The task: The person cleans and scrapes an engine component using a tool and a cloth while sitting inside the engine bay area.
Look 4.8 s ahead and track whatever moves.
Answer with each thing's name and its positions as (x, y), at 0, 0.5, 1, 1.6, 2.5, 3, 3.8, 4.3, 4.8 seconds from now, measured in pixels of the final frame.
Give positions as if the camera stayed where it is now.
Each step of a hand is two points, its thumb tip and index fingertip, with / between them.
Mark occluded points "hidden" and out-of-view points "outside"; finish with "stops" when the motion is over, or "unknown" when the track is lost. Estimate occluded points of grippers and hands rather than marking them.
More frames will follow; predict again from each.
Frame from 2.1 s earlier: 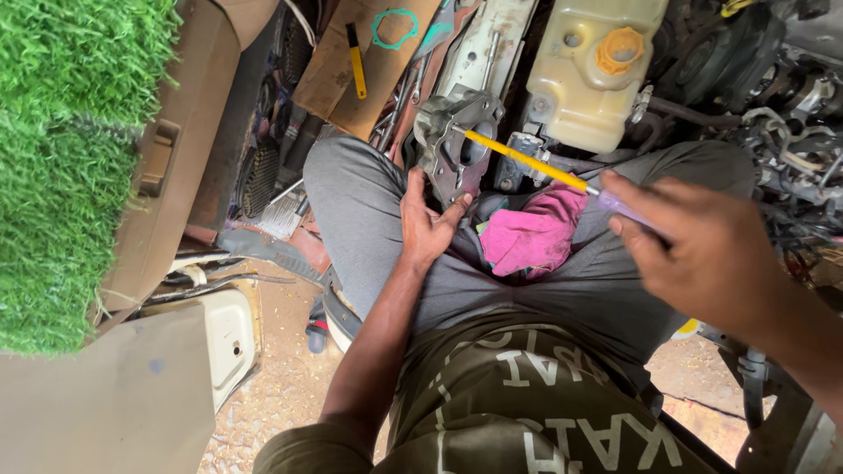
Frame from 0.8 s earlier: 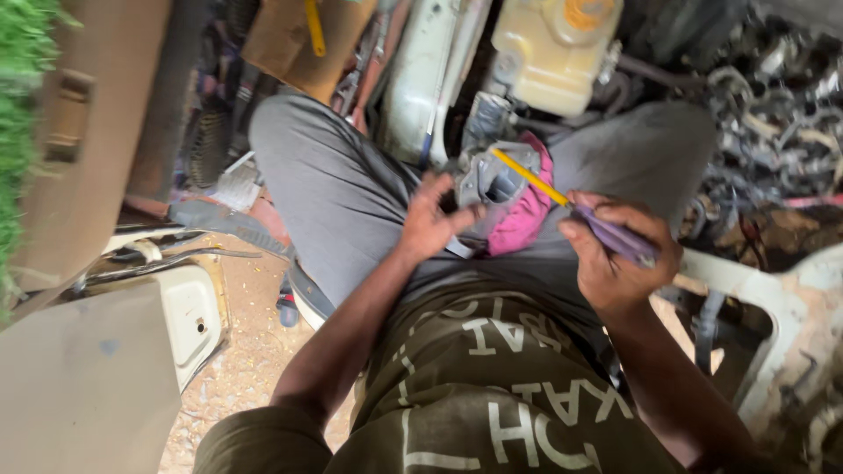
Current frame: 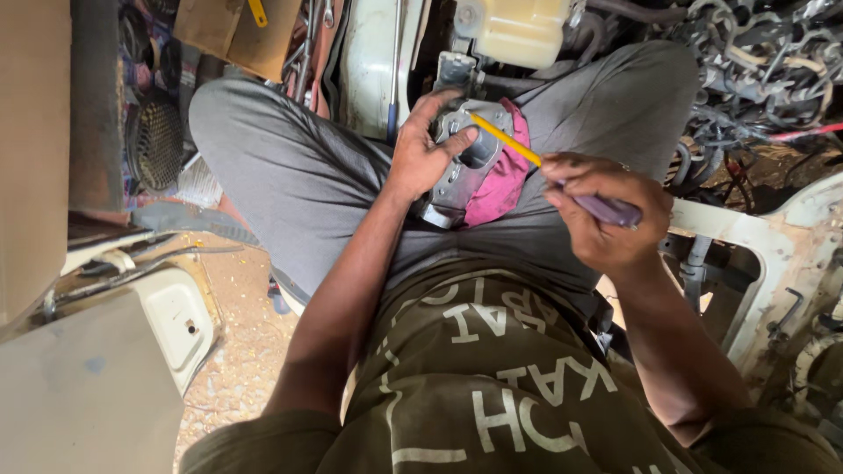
gray metal engine housing: (464, 161) (458, 148) (454, 153) (451, 148) (453, 147) stops
yellow screwdriver with purple handle: (537, 161) (625, 125) (687, 155) (585, 165) (535, 86) (541, 69) (599, 76) (572, 85) (556, 82)
left hand: (475, 135)/(463, 96) (460, 126)/(448, 88) (447, 124)/(435, 91) (450, 116)/(440, 88) (453, 118)/(443, 87) stops
right hand: (553, 190)/(579, 183) (650, 155)/(683, 144) (738, 174)/(774, 166) (629, 158)/(664, 143) (546, 71)/(571, 43) (553, 40)/(567, 33) (646, 48)/(635, 55) (604, 62)/(628, 35) (571, 50)/(599, 28)

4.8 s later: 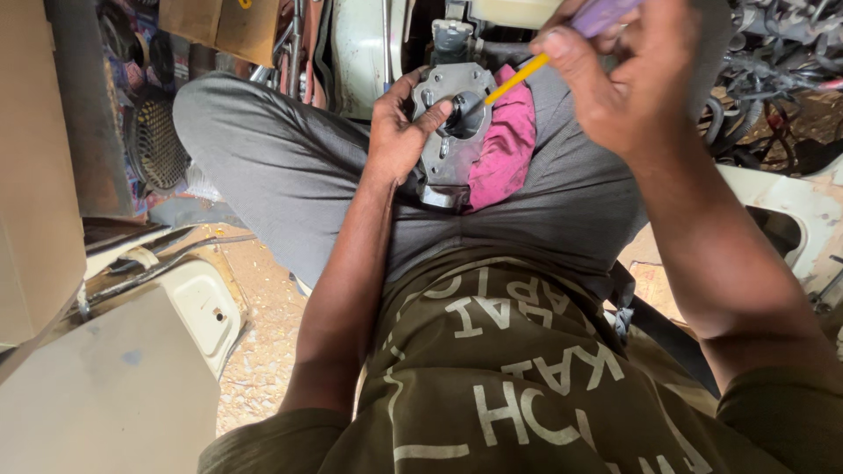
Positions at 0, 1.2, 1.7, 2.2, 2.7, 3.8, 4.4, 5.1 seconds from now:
gray metal engine housing: (453, 134) (459, 115) outside (235, 6) (216, 42) (208, 50) (221, 52) (218, 51)
yellow screwdriver with purple handle: (540, 61) outside (651, 1) (612, 77) (398, 137) (269, 110) (307, 53) (308, 54)
left hand: (451, 105)/(434, 69) (457, 135)/(442, 57) (314, 17)/outside (235, 26)/outside (203, 55)/(177, 12) (211, 73)/(167, 6) (221, 73)/outside (219, 73)/outside
right hand: (554, 23)/outside outside (733, 9)/outside (678, 79)/(735, 56) (407, 148)/(458, 118) (275, 138)/(298, 102) (318, 61)/(337, 17) (323, 60)/(345, 18)

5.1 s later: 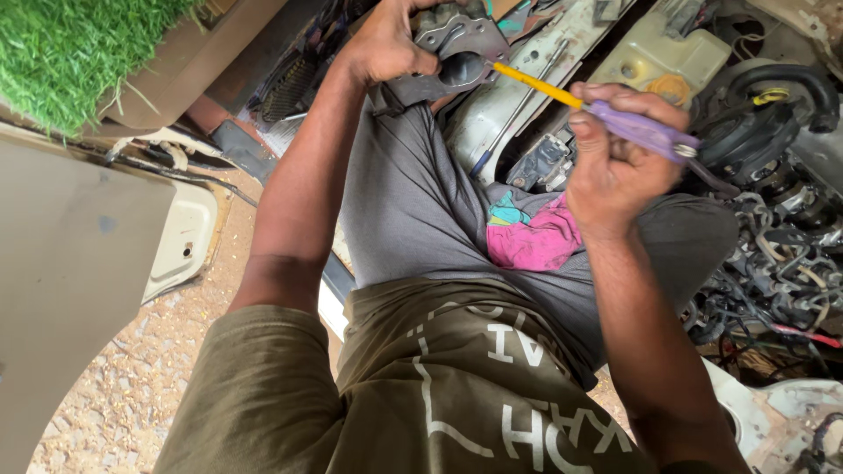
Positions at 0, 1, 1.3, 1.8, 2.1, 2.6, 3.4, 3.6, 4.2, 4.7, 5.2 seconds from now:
gray metal engine housing: (448, 58) (473, 67) (478, 68) (514, 151) (518, 153) (521, 150) (539, 203) (539, 207) (539, 216) (551, 215) (556, 220)
yellow screwdriver with purple handle: (574, 103) (707, 167) (752, 232) (730, 240) (735, 276) (724, 353) (723, 274) (707, 271) (619, 211) (638, 250) (643, 271)
left hand: (437, 70)/(460, 10) (458, 71)/(484, 14) (467, 67)/(486, 15) (498, 145)/(487, 101) (503, 153)/(510, 112) (506, 152)/(512, 102) (525, 204)/(541, 153) (524, 205)/(541, 158) (528, 212)/(544, 168) (538, 220)/(552, 170) (548, 225)/(549, 131)
right hand: (578, 112)/(621, 101) (748, 179)/(770, 183) (831, 250)/(831, 260) (811, 267)/(799, 259) (793, 292)/(799, 286) (756, 373)/(765, 377) (756, 288)/(787, 291) (733, 286)/(758, 290) (591, 244)/(635, 221) (659, 264)/(670, 273) (661, 289)/(669, 295)

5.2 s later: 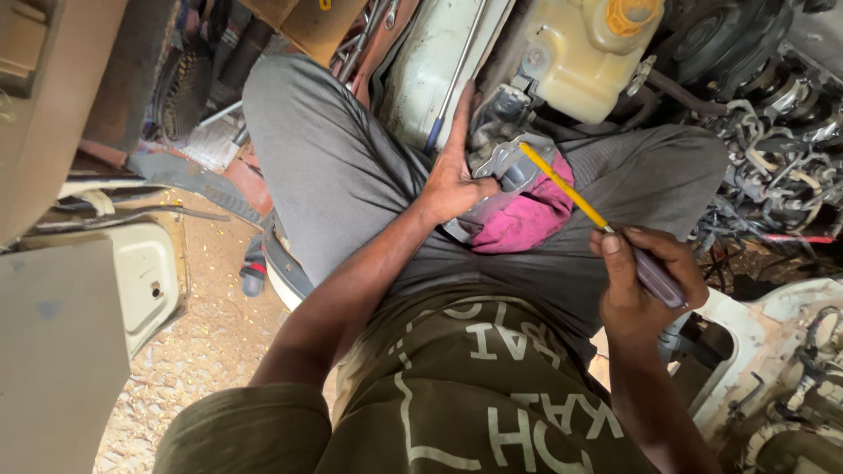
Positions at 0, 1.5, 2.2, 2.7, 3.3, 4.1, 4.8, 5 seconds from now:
yellow screwdriver with purple handle: (595, 219) (625, 246) (577, 192) (581, 182) (605, 194) (606, 189) (606, 195) (621, 205)
left hand: (494, 184)/(467, 82) (473, 181)/(479, 127) (478, 185)/(487, 133) (482, 155)/(488, 143) (477, 126)/(481, 136) (485, 135)/(483, 146) (482, 146)/(480, 146) (475, 146)/(483, 146)
right hand: (617, 234)/(626, 238) (654, 260)/(683, 268) (558, 216)/(590, 204) (570, 197)/(594, 190) (608, 199)/(628, 208) (609, 192)/(631, 205) (619, 200)/(636, 209) (635, 211)/(652, 211)

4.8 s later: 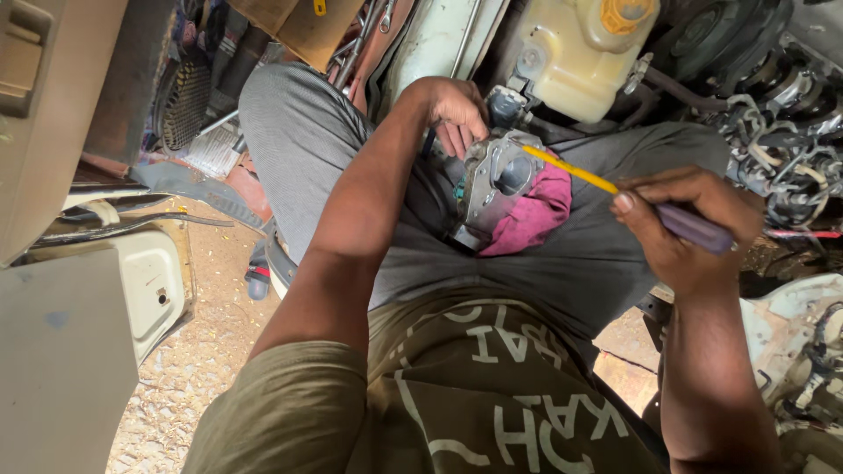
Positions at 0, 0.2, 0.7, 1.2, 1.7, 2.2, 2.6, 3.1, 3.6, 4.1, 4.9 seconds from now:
gray metal engine housing: (497, 184) (500, 185) (495, 179) (493, 184) (493, 184) (496, 177) (492, 175) (497, 171) (500, 174) (491, 174) (473, 169)
yellow screwdriver with purple handle: (611, 188) (627, 199) (625, 194) (618, 196) (612, 189) (717, 190) (720, 209) (699, 213) (684, 223) (671, 206) (668, 161)
left hand: (482, 139)/(480, 139) (475, 139)/(483, 138) (490, 136)/(489, 131) (446, 97)/(449, 82) (492, 118)/(495, 104) (483, 145)/(498, 119) (476, 76)/(480, 115) (500, 118)/(486, 120) (513, 120)/(493, 118) (510, 122)/(497, 117) (467, 119)/(474, 112)
right hand: (625, 193)/(643, 201) (642, 204)/(660, 203) (644, 197)/(668, 197) (637, 197)/(655, 204) (622, 190)/(640, 203) (766, 191)/(776, 195) (771, 216)/(787, 225) (736, 210)/(746, 227) (722, 223)/(733, 234) (714, 214)/(718, 216) (702, 169)/(724, 155)

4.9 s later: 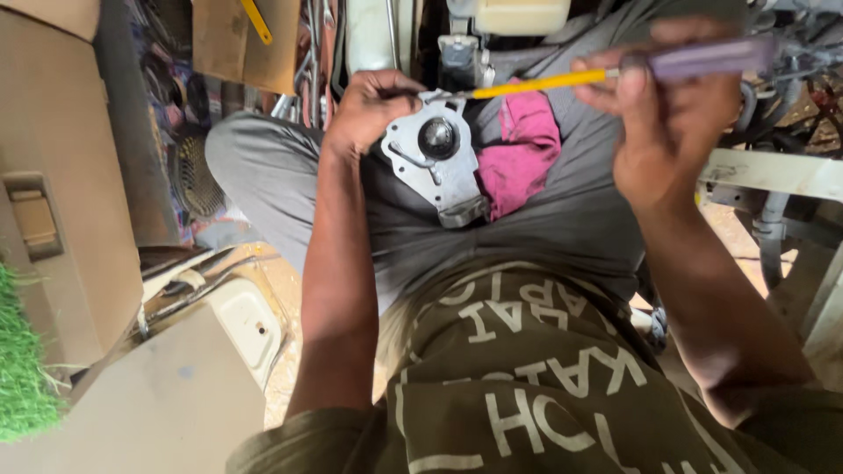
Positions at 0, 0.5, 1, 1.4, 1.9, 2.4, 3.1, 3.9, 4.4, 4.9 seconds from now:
yellow screwdriver with purple handle: (599, 75) (597, 55) (573, 51) (558, 49) (570, 26) (580, 23) (601, 52) (580, 60) (568, 65) (559, 67)
left hand: (417, 105)/(422, 96) (423, 106)/(421, 103) (435, 105)/(427, 103) (437, 101)/(423, 104) (415, 73)/(415, 101) (418, 80)/(421, 77) (420, 95)/(422, 97) (434, 105)/(426, 111) (391, 87)/(431, 102) (403, 125)/(410, 119)
right hand: (637, 70)/(664, 40) (653, 22)/(649, 15) unknown

